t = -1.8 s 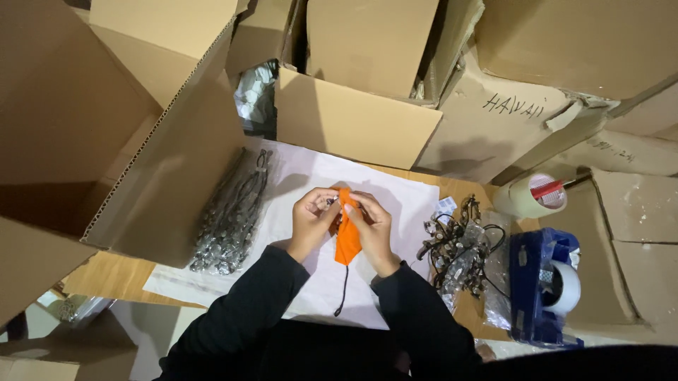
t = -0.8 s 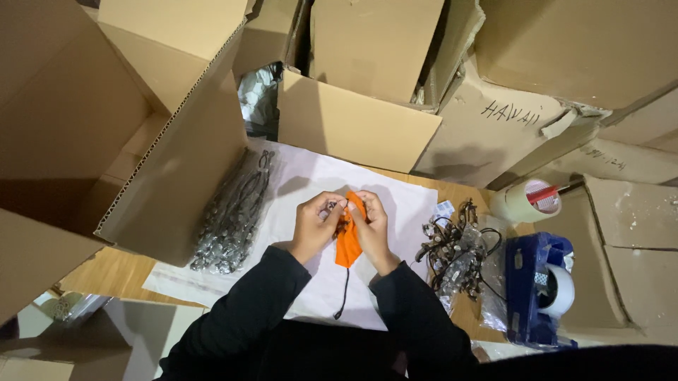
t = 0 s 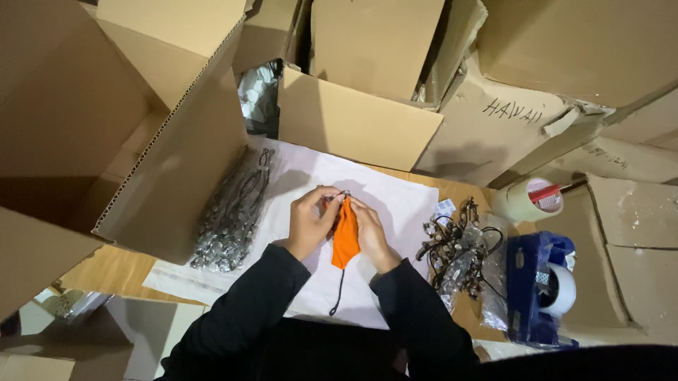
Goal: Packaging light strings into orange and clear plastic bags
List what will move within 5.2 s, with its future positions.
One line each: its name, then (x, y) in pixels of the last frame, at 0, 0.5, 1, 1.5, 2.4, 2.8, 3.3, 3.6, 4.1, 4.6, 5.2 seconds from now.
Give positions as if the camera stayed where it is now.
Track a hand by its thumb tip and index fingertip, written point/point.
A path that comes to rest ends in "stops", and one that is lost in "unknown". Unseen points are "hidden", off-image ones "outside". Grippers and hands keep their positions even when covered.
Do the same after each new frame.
left hand: (341, 197)/(340, 193) (345, 198)/(342, 197) (345, 202)/(346, 197) (338, 197)/(335, 190) (338, 202)/(337, 190) (342, 199)/(335, 192) (343, 200)/(336, 193) (348, 204)/(342, 196) (330, 189)/(326, 185) stops
right hand: (351, 204)/(342, 196) (344, 207)/(341, 209) (350, 201)/(346, 207) (344, 208)/(343, 208) (347, 206)/(347, 200) (358, 200)/(357, 201) (352, 202)/(345, 205) (358, 198)/(350, 204) (352, 201)/(351, 198) stops

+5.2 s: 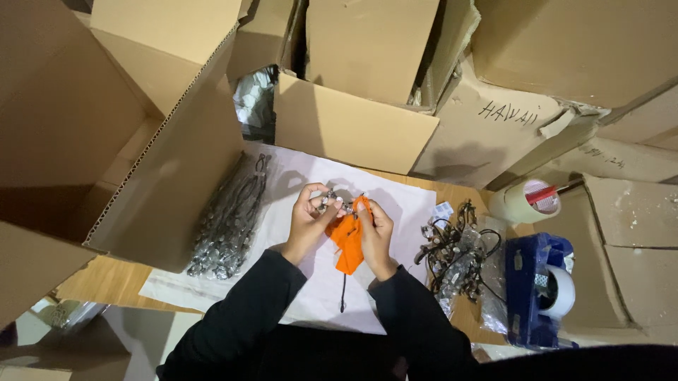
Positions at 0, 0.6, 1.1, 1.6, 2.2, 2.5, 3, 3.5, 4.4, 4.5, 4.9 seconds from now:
left hand: (338, 203)/(327, 189) (341, 206)/(331, 189) (341, 206)/(332, 191) (330, 199)/(317, 183) (348, 216)/(330, 188) (342, 210)/(324, 189) (341, 205)/(326, 187) (337, 202)/(323, 192) (339, 206)/(327, 194) (337, 204)/(325, 194) (346, 209)/(345, 203)
right hand: (360, 204)/(352, 204) (357, 207)/(356, 194) (357, 205)/(361, 203) (343, 213)/(351, 204) (377, 197)/(374, 197) (349, 209)/(341, 198) (340, 217)/(341, 207) (348, 208)/(346, 203) (344, 212)/(339, 207) (342, 213)/(338, 206) (347, 212)/(344, 202)

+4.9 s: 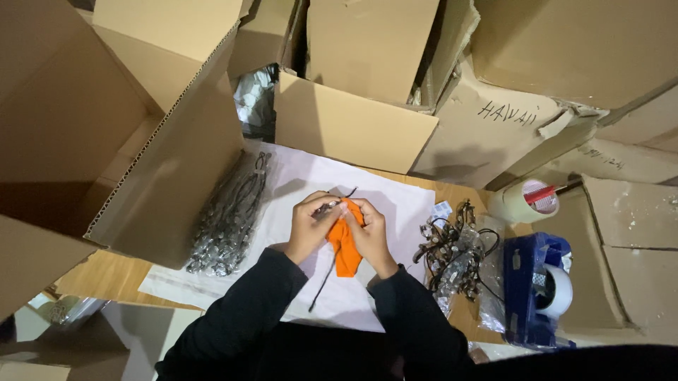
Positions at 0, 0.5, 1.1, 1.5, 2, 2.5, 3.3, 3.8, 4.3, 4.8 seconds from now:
left hand: (344, 207)/(344, 201) (339, 199)/(339, 210) (337, 197)/(336, 206) (335, 196)/(337, 203) (328, 195)/(328, 208) (339, 200)/(338, 216) (330, 195)/(335, 209) (342, 205)/(340, 193) (337, 203)/(339, 201) (336, 199)/(340, 198)
right hand: (346, 210)/(342, 200) (369, 206)/(354, 210) (336, 213)/(333, 204) (344, 207)/(339, 229) (378, 194)/(370, 198) (344, 207)/(338, 204) (358, 201)/(359, 195) (348, 207)/(343, 203) (348, 208)/(346, 203) (352, 204)/(354, 198)

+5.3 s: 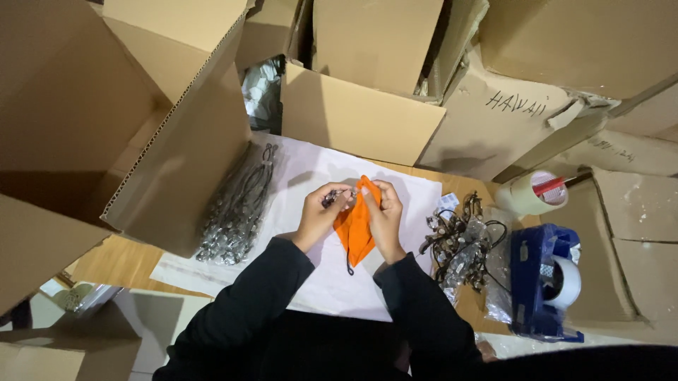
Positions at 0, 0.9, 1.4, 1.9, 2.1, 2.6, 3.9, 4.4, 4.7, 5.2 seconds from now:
orange cloth pouch: (357, 223) (352, 225) (353, 224) (355, 233) (355, 234) (350, 236) (352, 222) stops
black cord string with silver beads: (337, 197) (333, 200) (334, 201) (341, 208) (340, 211) (334, 203) (333, 201) stops
left hand: (348, 194)/(351, 187) (341, 189)/(345, 185) (344, 193)/(344, 193) (342, 196)/(342, 196) (339, 198)/(340, 196) (338, 192)/(342, 190) (340, 196)/(343, 198) (336, 193)/(337, 192) stops
right hand: (365, 190)/(369, 184) (350, 196)/(350, 190) (360, 190)/(357, 186) (360, 192)/(359, 187) (367, 194)/(366, 191) (349, 203)/(356, 199) (350, 201)/(353, 196) (341, 204)/(346, 194) (346, 200)/(353, 192) (350, 199)/(346, 195)

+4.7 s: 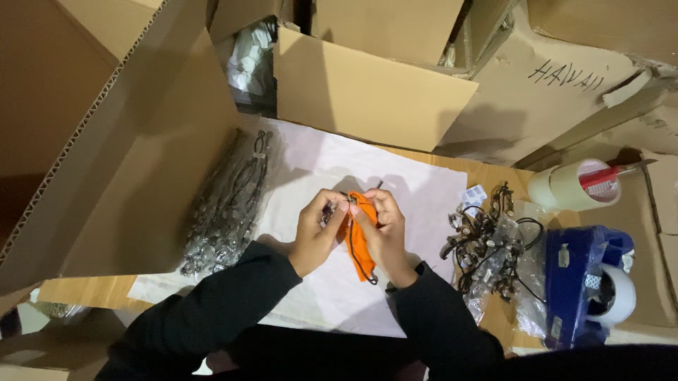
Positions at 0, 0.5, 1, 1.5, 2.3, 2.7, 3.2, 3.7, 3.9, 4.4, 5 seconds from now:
orange cloth pouch: (360, 237) (358, 234) (358, 236) (360, 237) (363, 243) (363, 242) (366, 243) (363, 246) stops
right hand: (354, 207)/(362, 197) (360, 206)/(354, 202) (358, 204)/(366, 197) (370, 198)/(375, 192) (357, 210)/(361, 199) (360, 207)/(367, 197) (369, 201)/(375, 198) (351, 214)/(359, 198) (344, 221)/(357, 201) (352, 219)/(358, 207) (369, 210)/(371, 200)

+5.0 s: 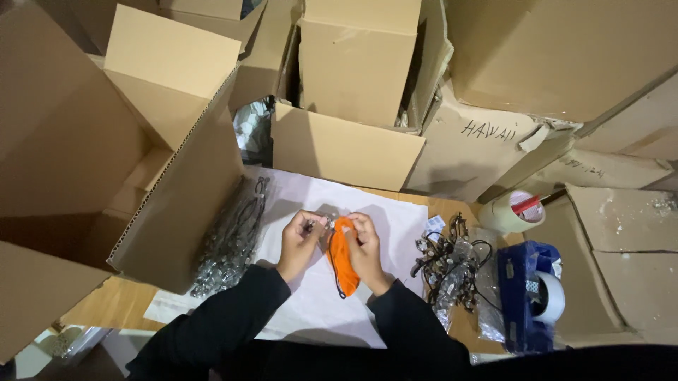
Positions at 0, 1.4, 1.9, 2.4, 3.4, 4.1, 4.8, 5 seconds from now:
left hand: (323, 220)/(322, 222) (326, 226)/(325, 225) (333, 230)/(331, 230) (335, 233)/(334, 231) (317, 218)/(317, 219) (311, 211)/(305, 211) (327, 220)/(328, 219) (332, 227)/(331, 228)
right hand: (348, 226)/(349, 218) (340, 224)/(336, 227) (349, 224)/(356, 226) (348, 220)/(344, 214) (336, 235)/(338, 220) (343, 233)/(348, 225) (347, 225)/(348, 218) (354, 222)/(352, 216)

